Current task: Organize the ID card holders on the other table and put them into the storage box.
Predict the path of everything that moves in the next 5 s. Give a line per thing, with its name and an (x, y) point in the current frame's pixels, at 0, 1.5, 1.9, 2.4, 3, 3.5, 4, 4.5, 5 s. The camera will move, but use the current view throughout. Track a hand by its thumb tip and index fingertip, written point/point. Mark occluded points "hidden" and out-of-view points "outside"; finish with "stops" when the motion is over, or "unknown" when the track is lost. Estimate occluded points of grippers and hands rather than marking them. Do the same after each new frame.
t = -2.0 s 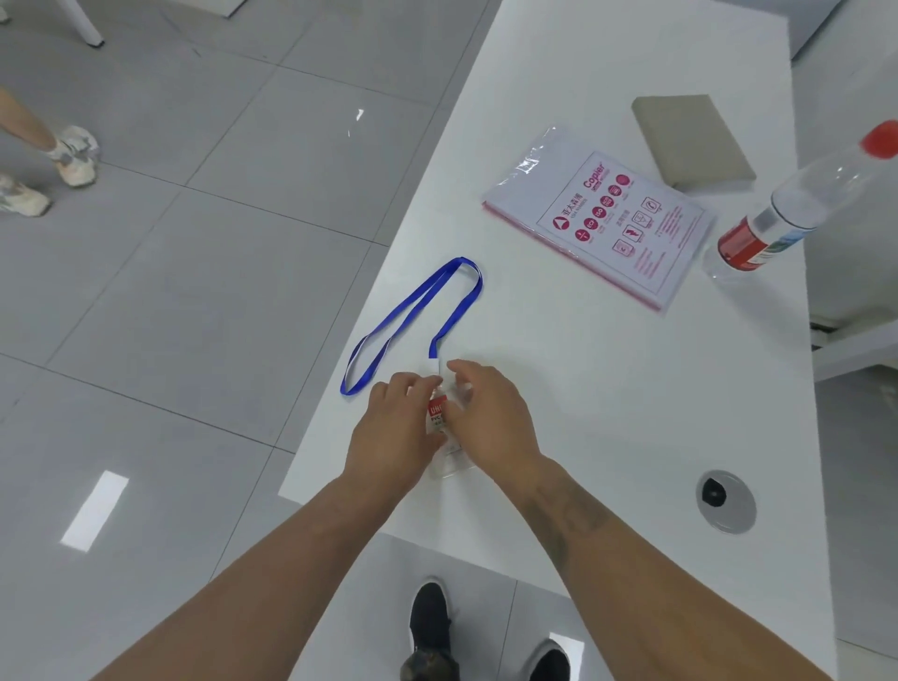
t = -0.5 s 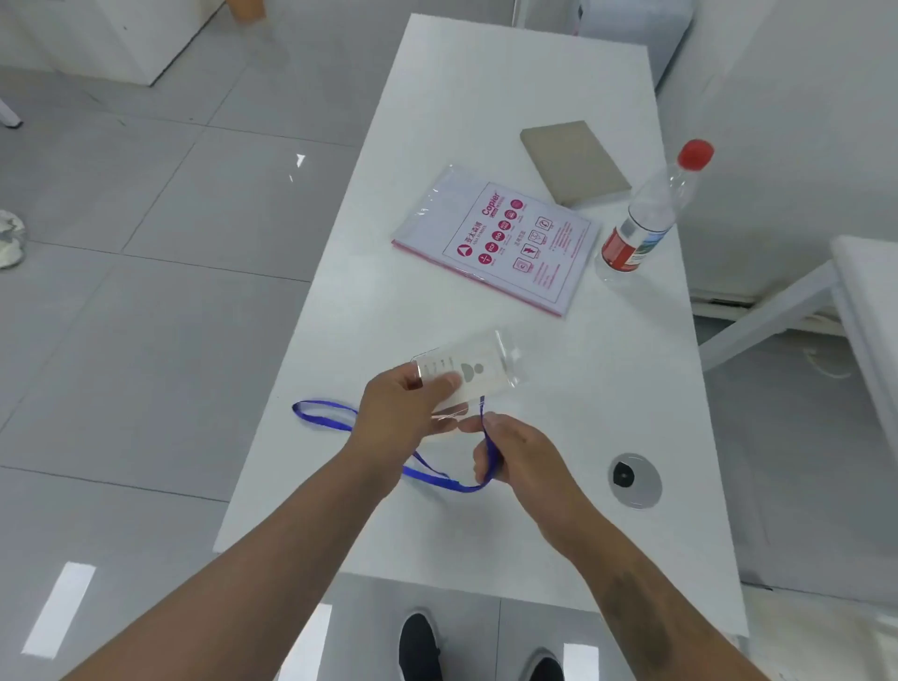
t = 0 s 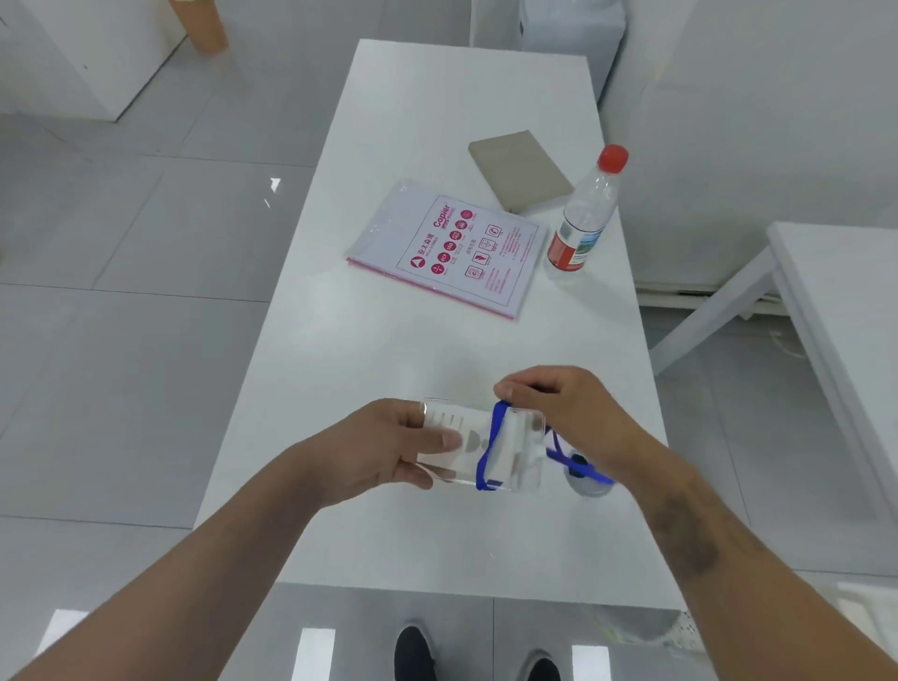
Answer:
clear ID card holder with blue lanyard: (481, 447) (604, 505) (845, 561) outside outside outside outside stops
left hand: (458, 442)/(468, 438) (588, 507)/(607, 498) (882, 579)/(897, 574) outside outside outside outside outside outside
right hand: (501, 390)/(491, 395) (633, 505)/(673, 487) outside outside outside outside outside outside outside

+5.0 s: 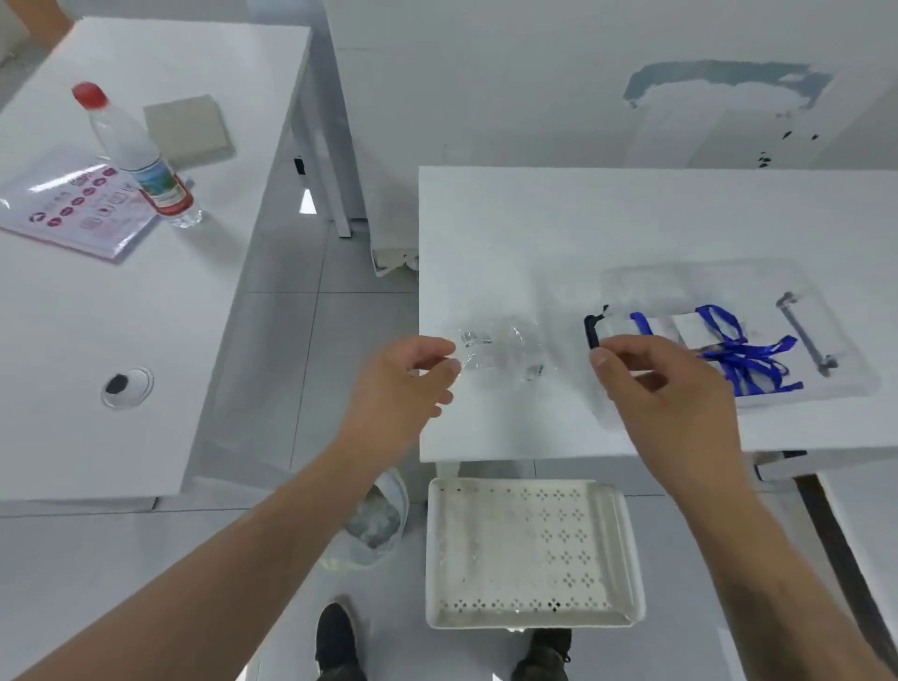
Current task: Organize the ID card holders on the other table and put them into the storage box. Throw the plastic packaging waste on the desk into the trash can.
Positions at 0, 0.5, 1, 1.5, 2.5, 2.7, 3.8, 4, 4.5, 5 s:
crumpled clear plastic wrapper with black print: (476, 348) (476, 348) (477, 344) (416, 342) (277, 493) (307, 496) hidden hidden hidden hidden
crumpled clear plastic wrapper: (522, 351) (522, 351) (507, 339) (486, 335) (325, 489) (350, 497) hidden hidden hidden hidden
left hand: (454, 363)/(458, 352) (412, 367)/(405, 358) (486, 361)/(473, 316) (425, 353)/(419, 324) (282, 505)/(275, 470) (313, 507)/(307, 479) (308, 514)/(307, 484) (268, 522)/(268, 485) (96, 598)/(112, 532) outside
right hand: (604, 354)/(601, 350) (505, 379)/(518, 362) (509, 354)/(519, 316) (477, 338)/(486, 312) (312, 504)/(325, 474) (340, 508)/(352, 484) (323, 513)/(344, 486) (284, 524)/(313, 487) (196, 650)/(254, 571) outside/(203, 661)

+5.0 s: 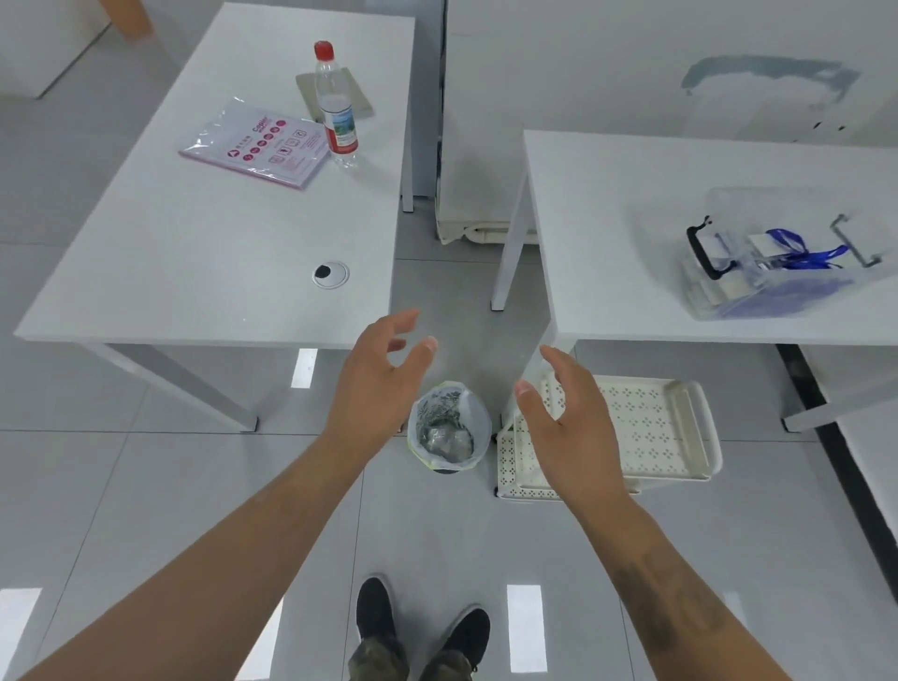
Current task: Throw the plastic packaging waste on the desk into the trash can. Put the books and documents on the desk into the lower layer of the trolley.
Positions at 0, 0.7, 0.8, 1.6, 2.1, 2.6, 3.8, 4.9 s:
grey-beige book: (351, 95) (351, 95) (351, 95) (351, 95) (351, 95) (351, 95) (351, 95) (337, 108)
left hand: (429, 336)/(419, 309) (144, 331)/(151, 296) (77, 319)/(90, 285) outside/(1, 187) outside outside/(0, 100) (155, 26)/(182, 28) (286, 49)/(300, 55)
right hand: (525, 380)/(543, 344) (276, 368)/(312, 326) (218, 357)/(259, 316) (107, 265)/(145, 234) (49, 204)/(96, 185) outside/(42, 198) (137, 86)/(164, 102) (290, 60)/(312, 79)

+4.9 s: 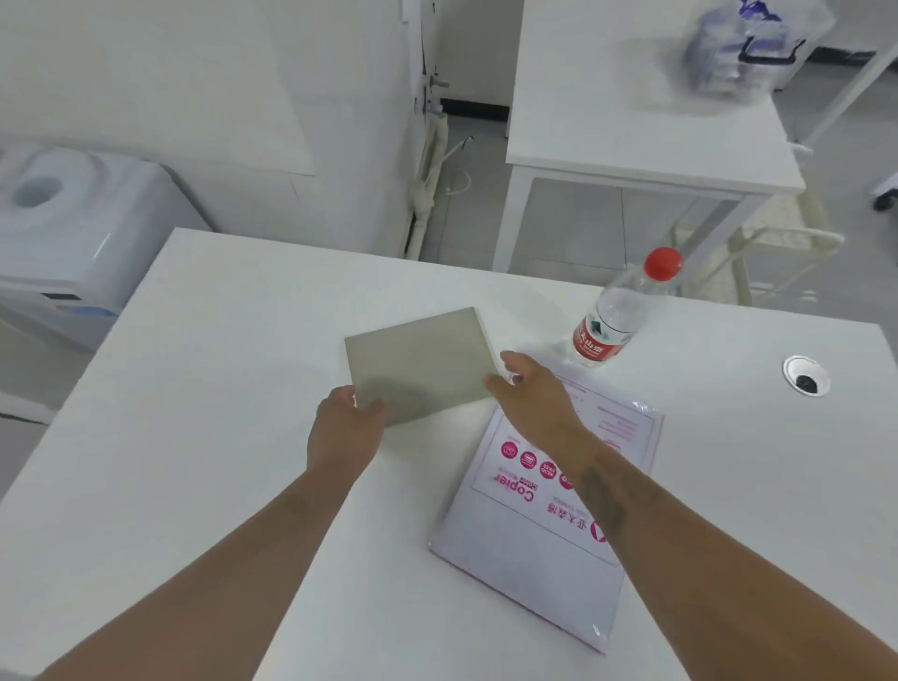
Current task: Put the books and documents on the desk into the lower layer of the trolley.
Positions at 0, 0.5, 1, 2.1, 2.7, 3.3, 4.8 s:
grey-beige book: (422, 365) (421, 371) (491, 442) (503, 494) (506, 501) (500, 514) (491, 475)
plastic-wrapped copier paper pack with pink print: (554, 494) (554, 494) (554, 494) (579, 480) (587, 484) (584, 485) (551, 424)
left hand: (377, 402)/(357, 390) (363, 376)/(367, 382) (481, 362)/(478, 350) (503, 449)/(494, 435) (506, 462)/(491, 441) (491, 485)/(473, 451) (481, 505)/(485, 455)
right hand: (488, 374)/(501, 352) (459, 347)/(473, 358) (496, 500)/(497, 497) (559, 483)/(634, 462) (564, 479)/(629, 468) (559, 482)/(600, 468) (563, 501)/(571, 458)

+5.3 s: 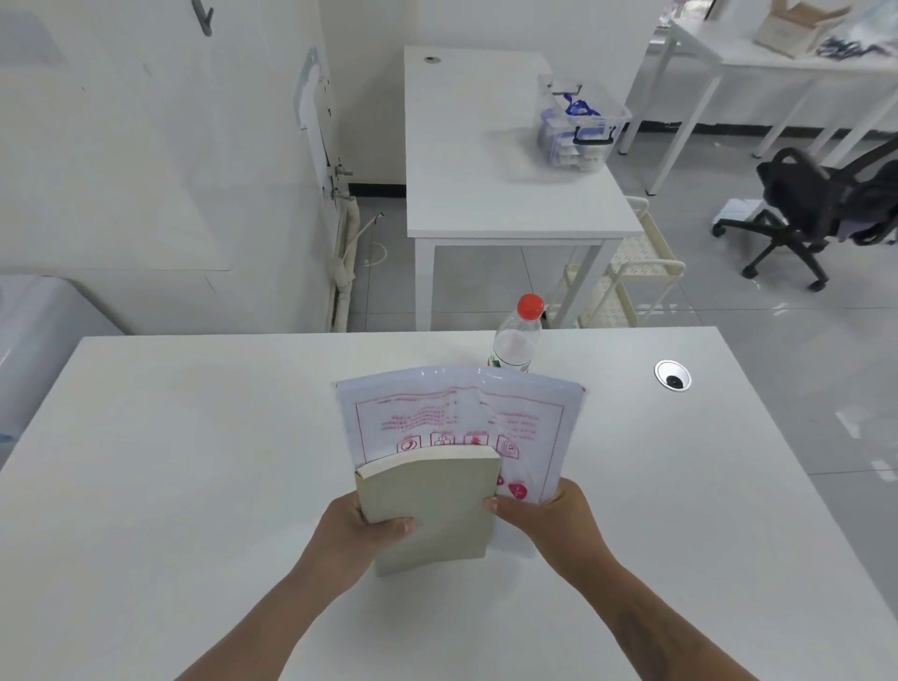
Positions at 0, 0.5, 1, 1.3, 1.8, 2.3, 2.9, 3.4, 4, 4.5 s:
grey-beige book: (429, 508) (412, 498) (574, 521) (722, 562) (888, 484) outside outside outside outside outside
plastic-wrapped copier paper pack with pink print: (470, 433) (513, 430) (707, 455) (872, 469) outside outside outside outside outside outside
left hand: (420, 536)/(415, 505) (395, 466)/(405, 450) (566, 484)/(547, 463) (721, 527)/(676, 494) outside/(851, 403) outside outside outside outside outside
right hand: (491, 504)/(493, 485) (499, 454)/(513, 427) (686, 482)/(691, 450) (861, 508)/(836, 456) outside outside outside outside outside outside

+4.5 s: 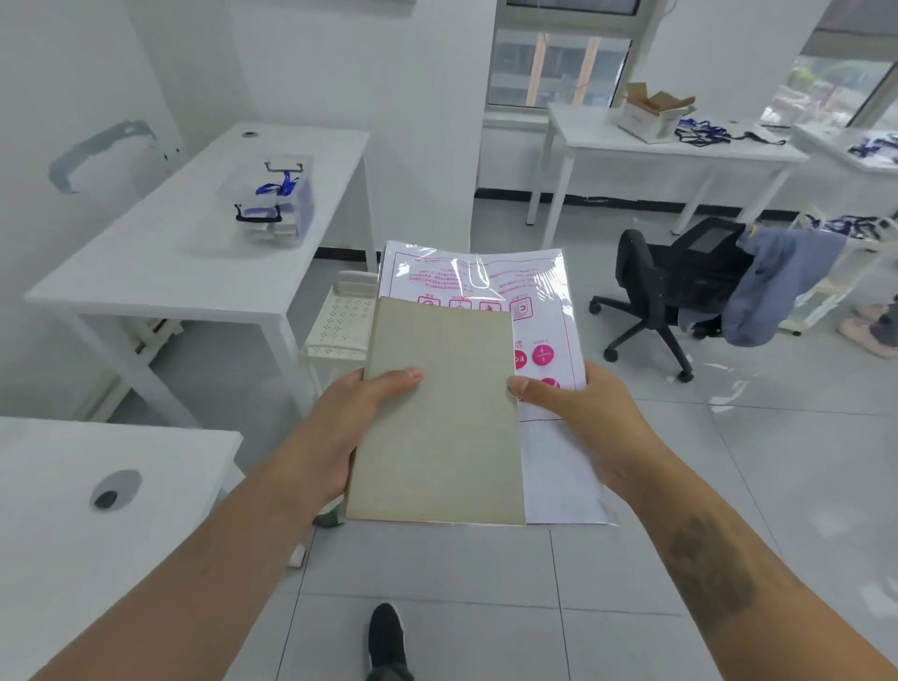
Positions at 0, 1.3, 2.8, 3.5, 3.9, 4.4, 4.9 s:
grey-beige book: (438, 411) (476, 144) (431, 157) (431, 233) (436, 276) (453, 322) (451, 348)
plastic-wrapped copier paper pack with pink print: (521, 365) (508, 123) (426, 131) (417, 209) (419, 255) (421, 306) (416, 333)
left hand: (420, 372)/(429, 373) (468, 129)/(466, 140) (420, 146)/(415, 150) (419, 228)/(414, 229) (426, 277)/(422, 278) (456, 322)/(446, 328) (442, 349)/(440, 353)
right hand: (511, 376)/(525, 368) (505, 126)/(507, 126) (431, 138)/(424, 139) (423, 217)/(414, 214) (426, 260)/(419, 257) (452, 308)/(444, 301) (441, 333)/(435, 329)

